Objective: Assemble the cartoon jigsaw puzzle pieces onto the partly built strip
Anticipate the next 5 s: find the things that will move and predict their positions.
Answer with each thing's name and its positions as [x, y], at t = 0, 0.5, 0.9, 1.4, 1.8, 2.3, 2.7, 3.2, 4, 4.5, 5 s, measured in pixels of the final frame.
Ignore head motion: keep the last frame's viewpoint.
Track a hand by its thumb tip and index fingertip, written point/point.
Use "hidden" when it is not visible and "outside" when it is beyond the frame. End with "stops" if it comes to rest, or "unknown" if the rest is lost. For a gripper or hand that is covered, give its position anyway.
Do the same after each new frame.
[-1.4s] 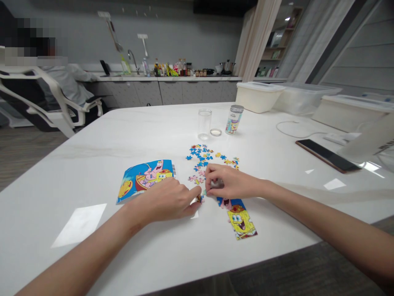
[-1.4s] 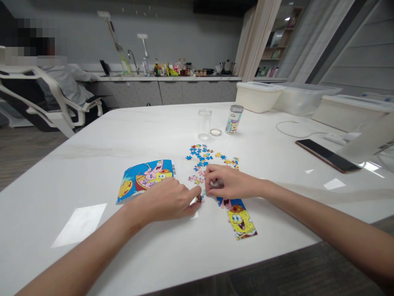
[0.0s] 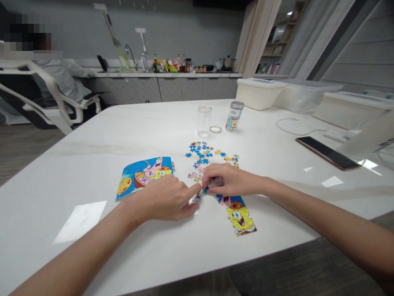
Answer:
left hand: [193, 201]/[190, 194] [194, 198]/[189, 193] [196, 198]/[187, 196] [194, 197]/[187, 194] [194, 203]/[192, 201] [194, 202]/[191, 203] [190, 189]/[188, 193] [187, 181]/[201, 175] [186, 184]/[189, 187] [185, 186]/[197, 185] [184, 187]/[190, 191]

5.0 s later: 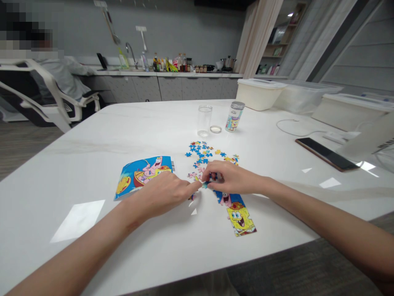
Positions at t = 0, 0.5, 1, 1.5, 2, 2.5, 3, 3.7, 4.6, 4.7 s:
blue-green puzzle piece: [205, 186] [204, 186] [205, 187] [205, 187] [205, 182] [205, 183] [219, 162] [228, 149] stops
left hand: [184, 187]/[189, 191] [184, 188]/[197, 184] [183, 188]/[196, 185] [195, 202]/[189, 196] [186, 192]/[184, 191] [185, 191]/[188, 187] [188, 195]/[191, 191] [187, 190]/[185, 193] [192, 191]/[186, 189] [193, 192]/[186, 189]
right hand: [210, 186]/[205, 185] [207, 187]/[204, 187] [209, 186]/[204, 187] [211, 188]/[205, 186] [210, 179]/[206, 181] [208, 186]/[207, 182] [222, 165]/[220, 161] [230, 149]/[225, 148] stops

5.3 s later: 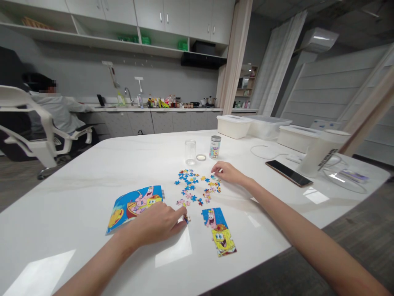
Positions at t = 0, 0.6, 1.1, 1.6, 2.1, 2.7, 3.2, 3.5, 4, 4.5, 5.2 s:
yellow and pink puzzle piece: [187, 220] [184, 221] [184, 217] [185, 216] [186, 221] [186, 216] [189, 208] [188, 207] [190, 207] [190, 207] hidden
left hand: [181, 222]/[181, 217] [183, 222]/[175, 220] [184, 219]/[175, 220] [183, 221]/[178, 219] [187, 224]/[181, 221] [186, 217]/[177, 220] [183, 219]/[186, 209] [180, 215]/[180, 208] [179, 212]/[181, 207] [178, 214]/[186, 206] [180, 213]/[186, 202]
right hand: [216, 174]/[212, 174] [214, 179]/[210, 179] [218, 180]/[208, 180] [214, 181]/[206, 181] [213, 183]/[207, 183] [209, 185]/[206, 183] [211, 184]/[206, 182] [212, 179]/[206, 181] [212, 183]/[207, 182] [221, 182]/[218, 181] [217, 186]/[212, 186]

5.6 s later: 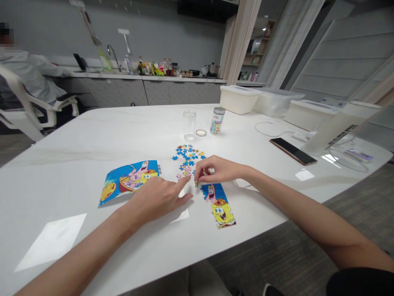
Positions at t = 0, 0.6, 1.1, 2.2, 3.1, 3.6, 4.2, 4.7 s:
yellow patterned puzzle piece: [197, 183] [192, 187] [203, 177] [204, 170] hidden hidden hidden hidden
left hand: [189, 193]/[184, 179] [189, 192]/[185, 187] [190, 194]/[186, 188] [186, 193]/[181, 191] [183, 192]/[178, 188] [182, 190]/[178, 188] [178, 187]/[176, 188] [177, 187]/[173, 188]
right hand: [200, 182]/[197, 183] [195, 186]/[194, 187] [213, 203]/[217, 194] [203, 170]/[209, 173] [207, 173]/[205, 173] [203, 174]/[199, 167] [202, 172]/[200, 168] [204, 173]/[204, 173]

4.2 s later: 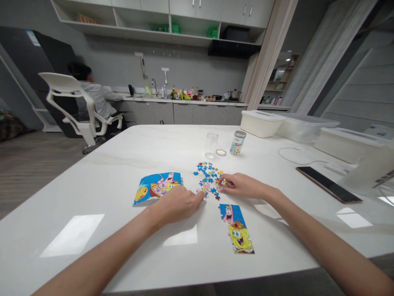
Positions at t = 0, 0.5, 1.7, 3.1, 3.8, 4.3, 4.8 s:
left hand: [198, 200]/[195, 200] [196, 199]/[192, 200] [196, 202]/[196, 197] [196, 205]/[195, 199] [196, 202]/[195, 197] [195, 196]/[191, 196] [201, 196]/[201, 192]
right hand: [220, 189]/[219, 185] [223, 190]/[222, 190] [222, 191]/[220, 190] [223, 197]/[224, 192] [222, 193]/[218, 192] [223, 198]/[224, 194] [221, 197]/[220, 198]

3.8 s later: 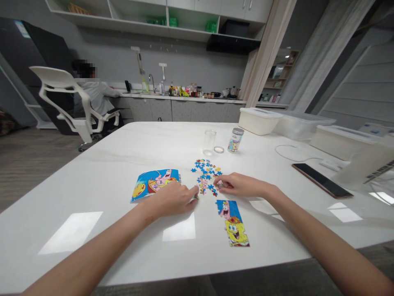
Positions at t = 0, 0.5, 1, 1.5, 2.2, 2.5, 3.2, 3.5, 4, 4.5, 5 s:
yellow and pink puzzle piece: hidden hidden hidden hidden [209, 205] [213, 211] [213, 217] [216, 220] [207, 210] [202, 202] [200, 199]
pink patterned puzzle piece: [216, 187] [219, 191] [216, 193] [210, 193] [215, 202] [218, 208] [217, 178] [218, 177] hidden hidden hidden
left hand: [194, 199]/[193, 194] [193, 193]/[189, 193] [199, 193]/[198, 189] [203, 196]/[202, 191] [209, 207]/[203, 204] [207, 210]/[207, 208] [204, 218]/[212, 220] [204, 222]/[214, 223] [195, 211]/[203, 213] [188, 205]/[198, 208] [185, 203]/[193, 207]
right hand: [220, 190]/[216, 190] [221, 195]/[222, 191] [218, 194]/[217, 195] [213, 194]/[211, 193] [215, 200]/[213, 196] [216, 207]/[217, 203] [218, 182]/[217, 183] [220, 181]/[218, 182] [229, 171]/[228, 173] [237, 172]/[235, 174] [229, 176]/[228, 179]

